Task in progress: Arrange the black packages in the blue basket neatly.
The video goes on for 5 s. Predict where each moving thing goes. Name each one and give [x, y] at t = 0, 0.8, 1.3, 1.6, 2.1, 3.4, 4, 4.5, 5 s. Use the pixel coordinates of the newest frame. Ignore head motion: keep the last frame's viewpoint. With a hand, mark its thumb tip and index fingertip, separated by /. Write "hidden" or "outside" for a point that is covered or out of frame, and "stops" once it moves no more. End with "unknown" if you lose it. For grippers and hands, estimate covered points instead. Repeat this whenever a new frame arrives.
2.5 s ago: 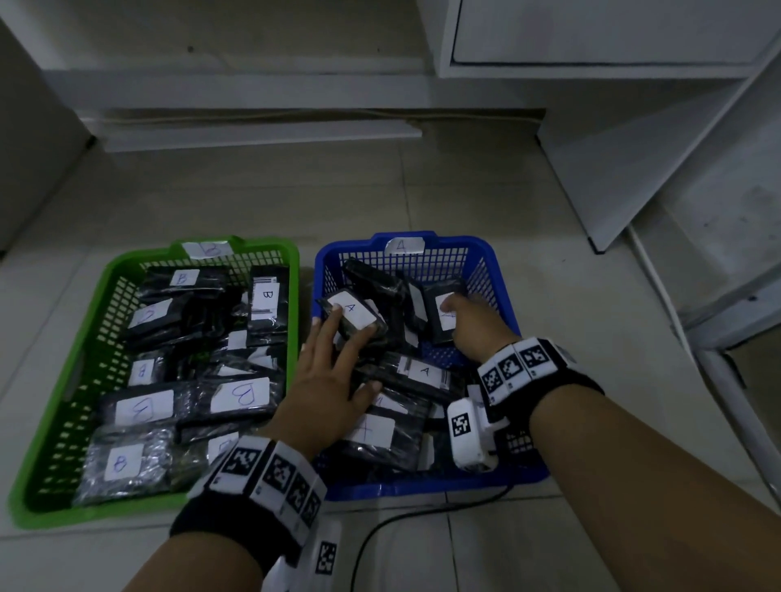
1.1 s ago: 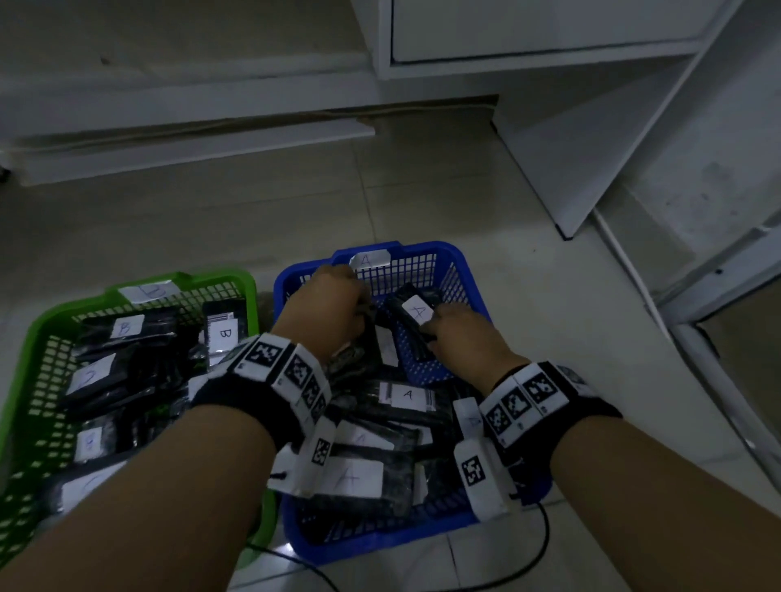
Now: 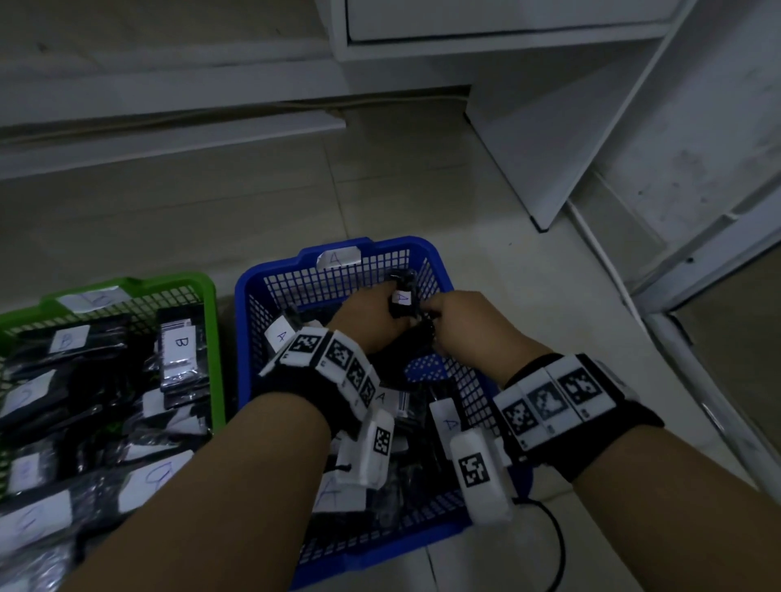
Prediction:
black package with small A label: [404, 298] [407, 298] [420, 301] [415, 301] [417, 305] [403, 293] stops
black package with barcode A label: [398, 404] hidden hidden hidden hidden [368, 383] [364, 382] [353, 316] [321, 329]
left hand: [413, 321]/[400, 283] [393, 311]/[398, 302] [400, 313]/[399, 310] [393, 320]/[403, 310] [399, 318]/[386, 292] [342, 386]/[354, 354] [338, 385]/[339, 351] [292, 347]/[286, 316] [311, 358]/[305, 327]
right hand: [439, 328]/[421, 315] [429, 340]/[409, 322] [455, 335]/[455, 275] [455, 331]/[456, 274] [447, 340]/[449, 277] [457, 491]/[419, 390] [398, 446]/[396, 356] [378, 317]/[377, 311] [333, 326]/[338, 328]

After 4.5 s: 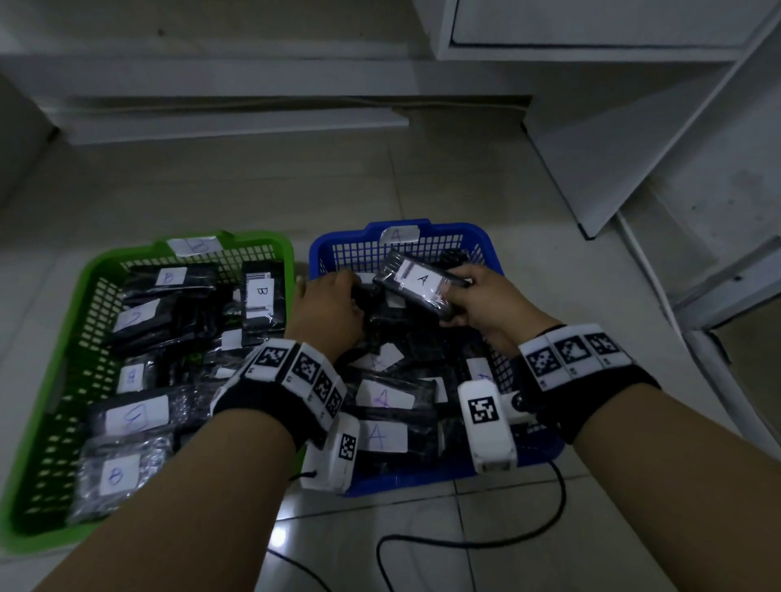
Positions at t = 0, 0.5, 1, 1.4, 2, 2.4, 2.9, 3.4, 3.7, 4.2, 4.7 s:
black package with barcode A label: [419, 283] [385, 292] [435, 280] [444, 258] [376, 300] [358, 284] [352, 270] [347, 267] [356, 267] stops
black package with white A label: hidden hidden hidden hidden hidden hidden hidden hidden hidden [407, 321] [392, 309]
shiny black package with barcode A label: hidden hidden [370, 311] [366, 304] [352, 347] [351, 355] stops
left hand: [356, 307]/[353, 281] [371, 320]/[366, 294] [388, 344]/[363, 302] [387, 332]/[384, 304] [368, 372]/[352, 309] [357, 377]/[353, 313] [356, 376]/[353, 316] [356, 377]/[353, 313] [350, 371]/[348, 301] [352, 370]/[350, 308] [346, 363]/[343, 319]
right hand: [438, 289]/[438, 282] [394, 293]/[400, 295] [444, 266]/[443, 258] [460, 253]/[462, 236] [380, 301]/[395, 274] [366, 278]/[358, 256] [364, 290]/[380, 256] [375, 283]/[374, 271] [410, 333]/[402, 313] [417, 341]/[401, 310] [411, 308]/[407, 298]

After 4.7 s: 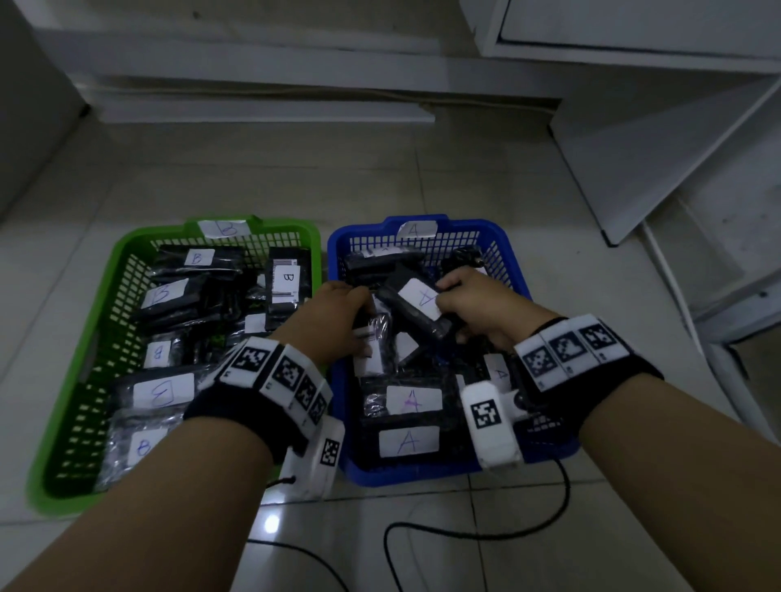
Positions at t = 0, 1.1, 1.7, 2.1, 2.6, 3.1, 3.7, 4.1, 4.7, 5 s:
black package with white A label: [417, 303] [450, 302] [413, 303] [423, 288] [406, 262] [411, 285] [395, 259] [393, 265] [395, 271] [387, 264]
shiny black package with barcode A label: [372, 344] [380, 343] [365, 303] [361, 305] stops
left hand: [369, 353]/[367, 310] [376, 325]/[387, 305] [349, 265]/[338, 255] [342, 268]/[348, 265] [342, 272]/[350, 271] stops
right hand: [437, 303]/[434, 293] [459, 307]/[446, 296] [411, 309]/[399, 286] [435, 277]/[422, 262] [425, 264]/[414, 239] [418, 276]/[405, 259] [408, 247]/[414, 237] [396, 264]/[408, 248] [391, 259]/[399, 247] [398, 239]/[413, 251]

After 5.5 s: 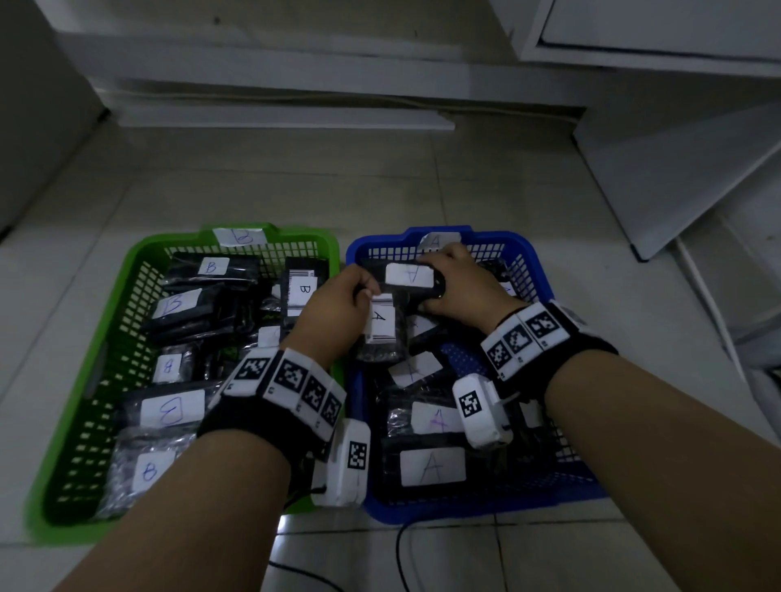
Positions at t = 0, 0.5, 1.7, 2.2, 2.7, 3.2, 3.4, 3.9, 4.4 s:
shiny black package with barcode A label: [382, 323] [383, 324] [383, 325] [388, 323] [408, 329] [415, 331] stops
black package with pink A label: [431, 417] [431, 417] [431, 417] [431, 417] [431, 417] [432, 417] [448, 415] [421, 374] [423, 365]
black package with white A label: [416, 370] [416, 370] [416, 370] [416, 370] [416, 370] [416, 370] [416, 370] [416, 370] [459, 410]
left hand: [363, 285]/[376, 290] [363, 286]/[374, 291] [364, 287]/[377, 291] [368, 286]/[374, 289] [384, 347]/[391, 318] [388, 377]/[420, 377] [396, 372]/[415, 354] [401, 397]/[408, 361] [408, 388]/[406, 340]
right hand: [421, 311]/[421, 257] [418, 304]/[416, 256] [424, 321]/[445, 316] [428, 299]/[426, 309] [426, 322]/[415, 308] [444, 428]/[444, 401] [466, 407]/[457, 387] [431, 372]/[433, 345] [487, 441]/[467, 382]

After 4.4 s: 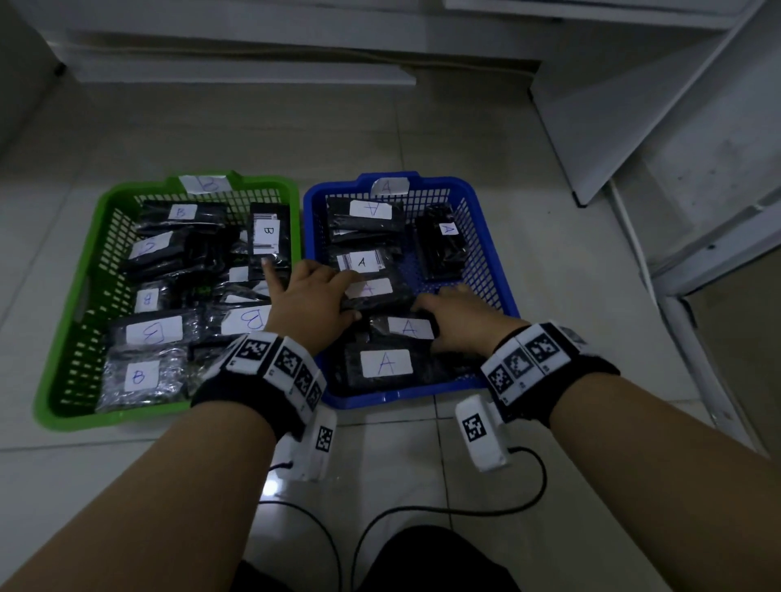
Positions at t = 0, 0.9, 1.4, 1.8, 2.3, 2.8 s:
black package with white A label: [405, 327] [387, 330] [375, 329] stops
black package with white A label: hidden [457, 311] [443, 329] stops
left hand: [360, 309]/[359, 270] [379, 365]/[390, 317] [377, 368]/[378, 313] [379, 366]/[378, 314] [332, 349]/[304, 293] [235, 399]/[246, 350]
right hand: [428, 352]/[414, 307] [437, 345]/[436, 347] [445, 335]/[450, 292] [442, 356]/[433, 303] [409, 410]/[415, 386] [436, 392]/[419, 360]

